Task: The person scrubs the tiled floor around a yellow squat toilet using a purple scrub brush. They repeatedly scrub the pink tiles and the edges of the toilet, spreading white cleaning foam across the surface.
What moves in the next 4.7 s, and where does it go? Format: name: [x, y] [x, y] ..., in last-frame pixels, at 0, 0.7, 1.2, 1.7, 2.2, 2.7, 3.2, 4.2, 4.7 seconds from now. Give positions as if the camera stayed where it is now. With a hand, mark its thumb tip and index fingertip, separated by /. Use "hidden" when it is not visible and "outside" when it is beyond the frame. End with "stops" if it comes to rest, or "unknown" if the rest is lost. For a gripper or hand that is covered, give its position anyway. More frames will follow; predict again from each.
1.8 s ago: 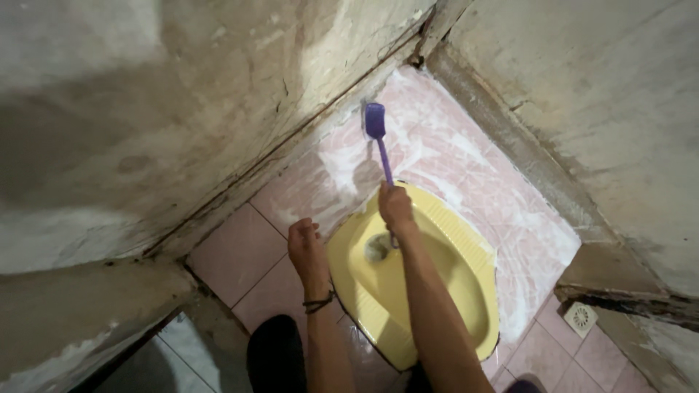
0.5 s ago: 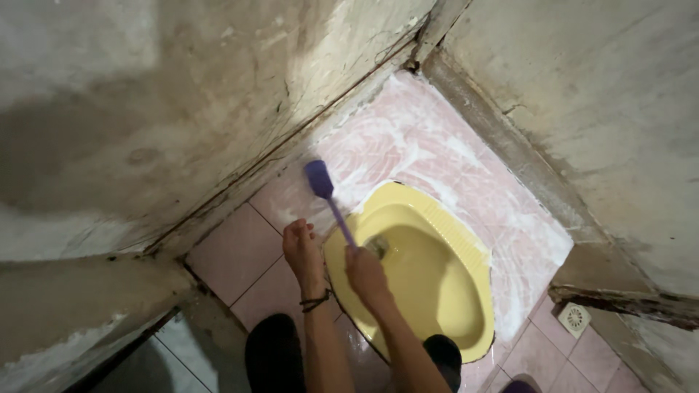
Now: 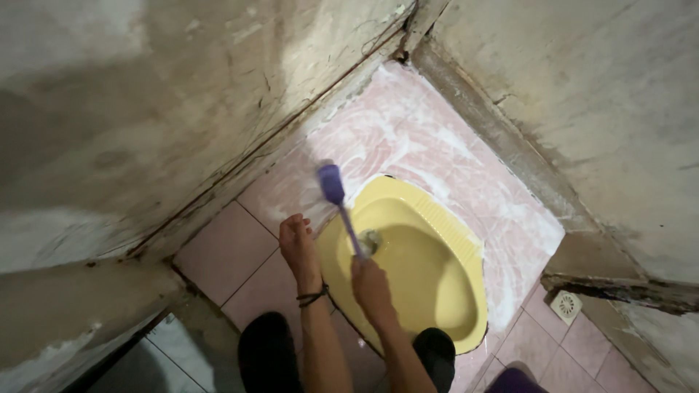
purple scrub brush: [344, 216] [410, 186] [416, 188] [408, 187] [383, 196] [365, 208] [339, 219] [301, 223] [293, 220]
left hand: [300, 217]/[304, 219] [308, 217]/[313, 220] [310, 218]/[314, 219] [310, 216]/[315, 219] [302, 216]/[307, 218] [290, 218]/[294, 219] [280, 221]/[286, 222] [260, 229]/[266, 226] [258, 225]/[266, 225]
right hand: [358, 255]/[362, 269] [405, 222]/[405, 237] [413, 223]/[410, 241] [407, 222]/[406, 238] [388, 235]/[386, 241] [370, 250]/[373, 260] [354, 260]/[359, 275] [329, 260]/[339, 276] [312, 256]/[321, 269]

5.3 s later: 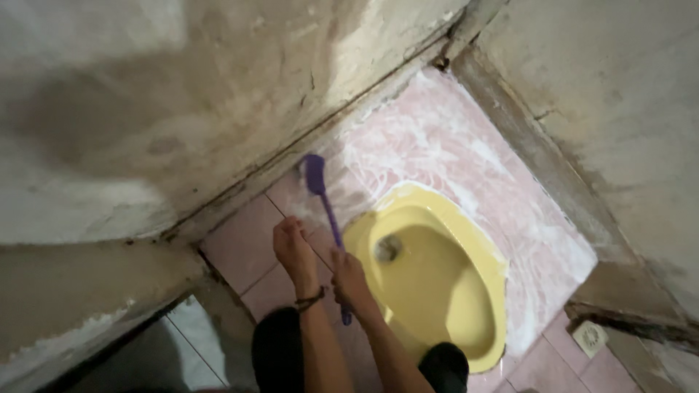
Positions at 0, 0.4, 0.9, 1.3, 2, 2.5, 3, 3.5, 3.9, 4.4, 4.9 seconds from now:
purple scrub brush: [329, 210] [329, 208] [381, 163] [363, 177] [353, 192] [363, 183] [360, 176] [374, 176] [366, 201] [355, 230] [337, 229]
left hand: [290, 220]/[297, 219] [288, 220]/[295, 219] [284, 222]/[290, 221] [297, 223]/[303, 221] [294, 227]/[298, 225] [295, 233]/[297, 229] [312, 235]/[313, 237] [306, 240]/[305, 238] [254, 287]/[258, 285] [238, 351]/[246, 343] [264, 385]/[276, 379]
right hand: [337, 249]/[336, 268] [331, 253]/[338, 261] [378, 196]/[379, 209] [364, 221]/[372, 229] [365, 232]/[373, 236] [387, 214]/[397, 217] [386, 192]/[395, 196] [401, 197]/[397, 195] [387, 229]/[395, 230] [374, 274]/[385, 278] [349, 280]/[353, 272]

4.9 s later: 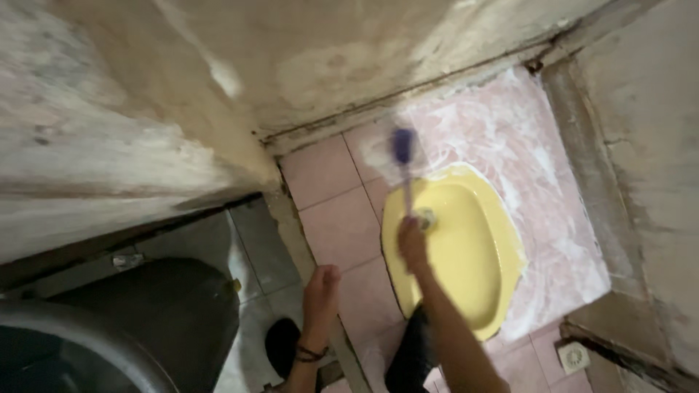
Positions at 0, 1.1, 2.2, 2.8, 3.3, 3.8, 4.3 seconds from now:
purple scrub brush: [406, 180] [346, 181] [354, 199] [379, 251] [388, 238] [374, 284] [383, 324]
left hand: [336, 270]/[339, 273] [305, 295]/[312, 296] [346, 241]/[343, 238] [349, 312]/[350, 312] [343, 315]/[343, 311] [348, 325]/[350, 326] [361, 360]/[364, 358]
right hand: [403, 225]/[407, 220] [340, 220]/[342, 229] [340, 252]/[352, 252] [378, 302]/[381, 299] [395, 280]/[399, 286] [380, 330]/[382, 337] [386, 365]/[389, 369]

